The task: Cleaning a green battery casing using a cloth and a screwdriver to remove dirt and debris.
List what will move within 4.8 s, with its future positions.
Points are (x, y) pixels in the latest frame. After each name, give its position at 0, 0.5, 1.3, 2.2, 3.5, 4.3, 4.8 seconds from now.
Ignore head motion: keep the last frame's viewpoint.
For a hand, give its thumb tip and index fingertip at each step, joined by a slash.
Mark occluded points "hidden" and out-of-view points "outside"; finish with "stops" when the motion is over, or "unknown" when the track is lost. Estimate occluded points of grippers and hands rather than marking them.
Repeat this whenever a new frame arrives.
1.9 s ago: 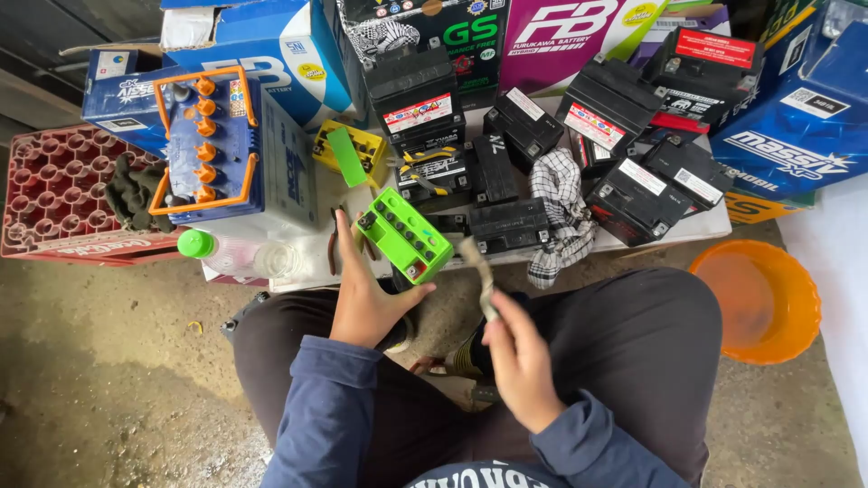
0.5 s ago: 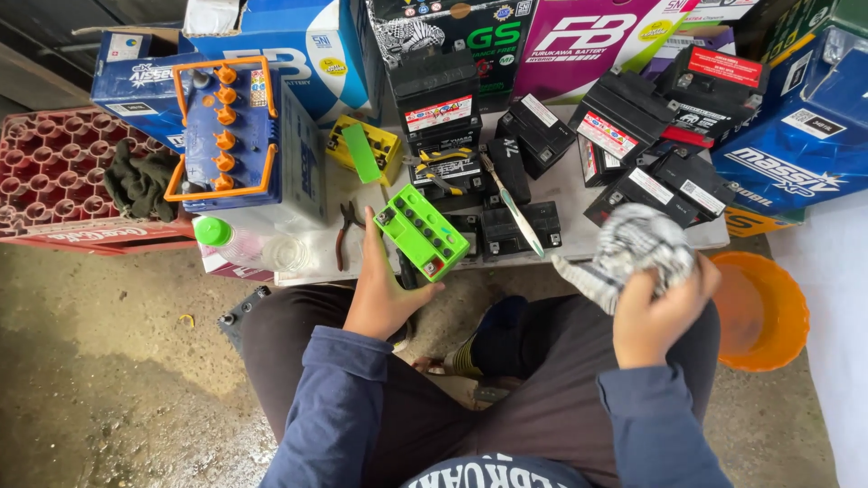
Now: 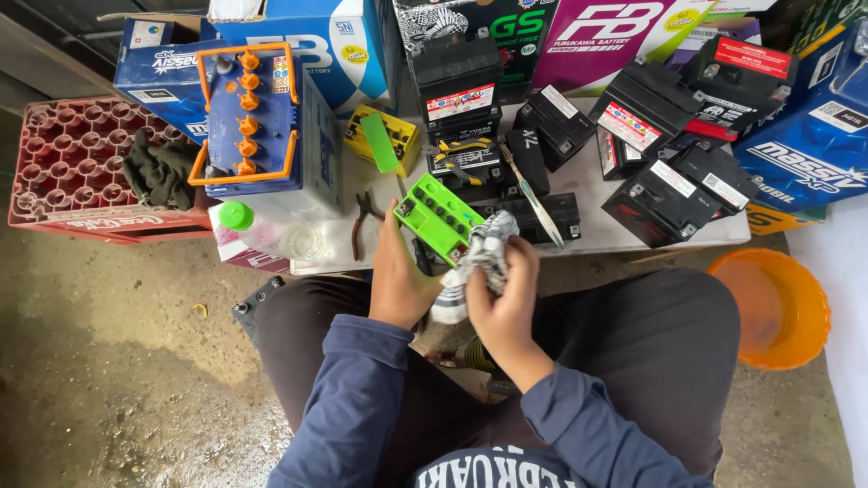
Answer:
black-and-white checked cloth: (477, 264) (484, 262) (464, 279) (431, 218) (465, 221) (447, 219) (378, 262)
left hand: (464, 268)/(391, 196) (456, 267)/(401, 193) (431, 258)/(397, 200) (446, 249)/(413, 206) (443, 274)/(399, 197) (477, 278)/(394, 195) (400, 269)/(370, 220)
right hand: (474, 267)/(497, 246) (492, 257)/(503, 245) (453, 290)/(456, 288) (423, 248)/(403, 205) (468, 267)/(438, 233) (451, 211)/(448, 185) (386, 264)/(376, 231)

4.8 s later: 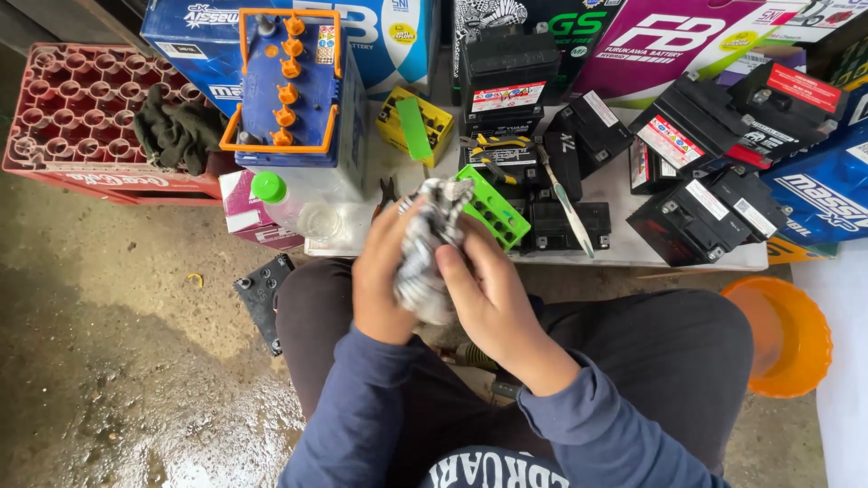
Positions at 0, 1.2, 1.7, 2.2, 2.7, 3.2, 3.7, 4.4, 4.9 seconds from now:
green battery: (488, 209) (476, 220) (473, 217) (474, 215) (479, 213) (474, 218) (469, 216) stops
black-and-white checked cloth: (430, 248) (449, 214) (440, 224) (430, 228) (455, 237) (441, 243) (432, 226) (431, 239) (439, 246)
left hand: (446, 258)/(423, 205) (430, 217)/(448, 190) (415, 220)/(440, 193) (424, 220)/(424, 194) (449, 249)/(459, 208) (428, 265)/(438, 216) (419, 233)/(426, 189) (436, 244)/(432, 222) (443, 251)/(443, 224)
right hand: (439, 250)/(427, 216) (466, 251)/(498, 169) (462, 253)/(499, 171) (468, 256)/(499, 171) (487, 265)/(495, 174) (483, 266)/(496, 173) (468, 258)/(497, 176) (463, 253)/(496, 176) (456, 251)/(498, 171)

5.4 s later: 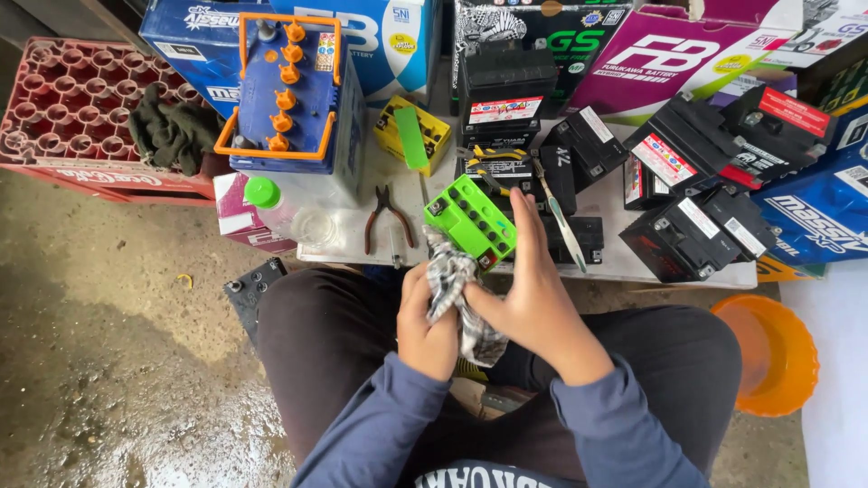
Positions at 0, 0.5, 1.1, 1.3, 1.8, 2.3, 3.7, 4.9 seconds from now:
green battery: (471, 221) (473, 230) (466, 232) (468, 231) (465, 231) (463, 233) (465, 242) (483, 221)
black-and-white checked cloth: (458, 298) (597, 259) (507, 268) (506, 284) (494, 259) (550, 240) (492, 223) (458, 222)
left hand: (447, 289)/(456, 269) (468, 294)/(426, 229) (488, 289)/(409, 195) (492, 282)/(411, 195) (486, 285)/(412, 195) (480, 282)/(430, 189) (440, 195)/(436, 168) (472, 286)/(446, 193)
right hand: (465, 289)/(513, 186) (599, 266)/(630, 219) (522, 286)/(510, 261) (524, 301)/(509, 272) (496, 280)/(498, 257) (558, 206)/(578, 217) (494, 224)/(508, 200) (446, 246)/(445, 227)

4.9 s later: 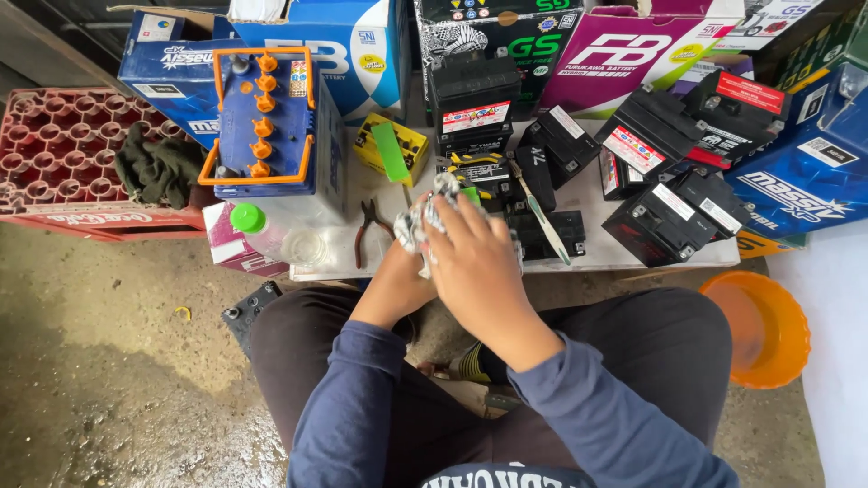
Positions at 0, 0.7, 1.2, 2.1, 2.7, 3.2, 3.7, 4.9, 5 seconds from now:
green battery: (462, 217) (449, 224) (452, 217) (442, 211) (439, 212) (457, 230) (454, 232) (409, 226) (407, 225)
black-and-white checked cloth: (437, 220) (439, 269) (449, 244) (440, 241) (441, 242) (513, 295) (468, 316) (448, 242) (444, 238)
left hand: (456, 283)/(425, 192) (457, 284)/(424, 193) (458, 286)/(424, 192) (458, 281)/(425, 195) (449, 279)/(430, 190) (476, 295)/(410, 188) (492, 233)/(411, 193) (408, 216)/(372, 188) (409, 212)/(375, 187)
right hand: (426, 244)/(425, 225) (427, 283)/(423, 250) (424, 261)/(420, 229) (436, 240)/(439, 209) (440, 232)/(443, 202) (559, 257)/(537, 263) (497, 282)/(482, 263) (463, 230)/(460, 214) (439, 243)/(436, 218)

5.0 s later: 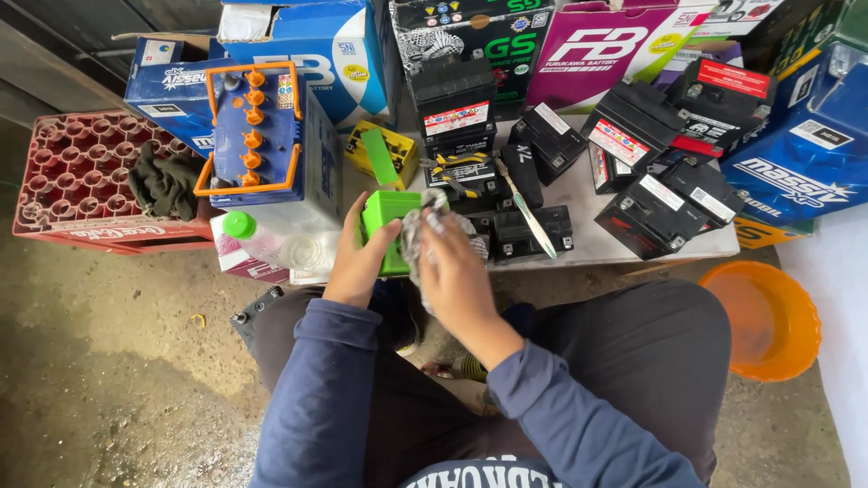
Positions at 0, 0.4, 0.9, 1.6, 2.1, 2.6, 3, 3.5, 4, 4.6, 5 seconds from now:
green battery: (397, 230) (399, 229) (409, 229) (397, 232) (399, 237) (401, 235) (412, 244) (416, 244) (436, 234) stops
black-and-white checked cloth: (433, 241) (432, 239) (449, 250) (438, 241) (458, 236) (453, 249) (448, 256) (468, 259) (468, 263) (469, 263) (450, 284)
left hand: (397, 218)/(364, 194) (389, 199)/(373, 188) (387, 205)/(368, 203) (392, 213)/(370, 207) (390, 213)/(367, 208) (392, 210)/(365, 206) (418, 226)/(365, 199) (410, 247)/(364, 189) (447, 275)/(398, 183) (441, 286)/(397, 194) (426, 291)/(422, 205)
right hand: (427, 247)/(423, 223) (419, 246)/(415, 221) (440, 260)/(436, 233) (418, 220)/(407, 207) (406, 221)/(403, 210) (408, 245)/(404, 232) (437, 215)/(432, 204) (463, 220)/(460, 209) (459, 236)/(450, 226) (461, 239)/(455, 230) (442, 264)/(437, 256)

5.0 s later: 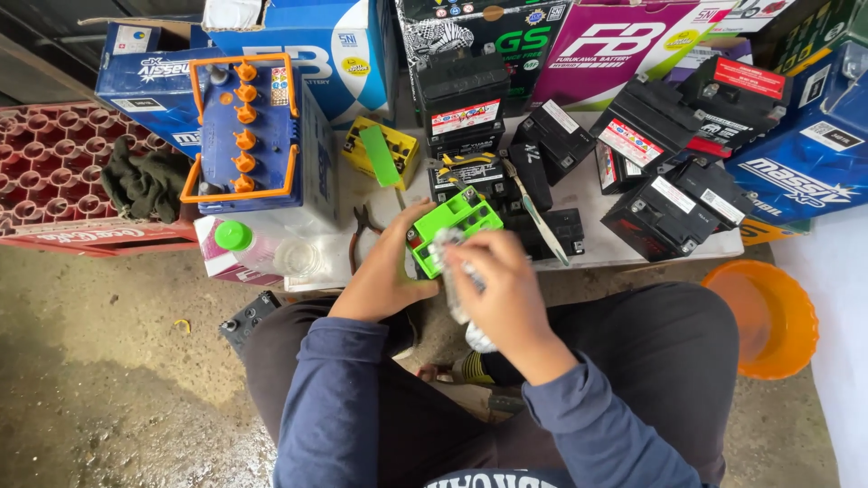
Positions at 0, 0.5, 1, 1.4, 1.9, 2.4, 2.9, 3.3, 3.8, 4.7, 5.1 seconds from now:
green battery: (452, 230) (452, 236) (450, 238) (450, 239) (448, 238) (446, 238) (447, 236) (448, 241) (445, 238) (435, 241) (433, 240)
black-and-white checked cloth: (461, 282) (481, 281) (494, 275) (501, 288) (488, 286) (484, 266) (482, 277) (493, 298) (541, 259) (496, 303) (481, 283)
left hand: (434, 288)/(432, 200) (454, 279)/(414, 185) (452, 281)/(429, 207) (451, 282)/(427, 204) (457, 275)/(418, 186) (450, 281)/(423, 199) (451, 278)/(419, 187) (450, 282)/(403, 184) (446, 280)/(406, 193) (435, 272)/(380, 188) (435, 274)/(379, 192)
right hand: (453, 261)/(448, 253) (507, 245)/(495, 228) (480, 217)/(481, 197) (502, 244)/(496, 226) (500, 244)/(493, 229) (487, 203)/(471, 188) (504, 225)/(496, 213) (494, 246)/(492, 233) (584, 219)/(592, 204) (512, 310)/(508, 267) (490, 292)/(484, 246)

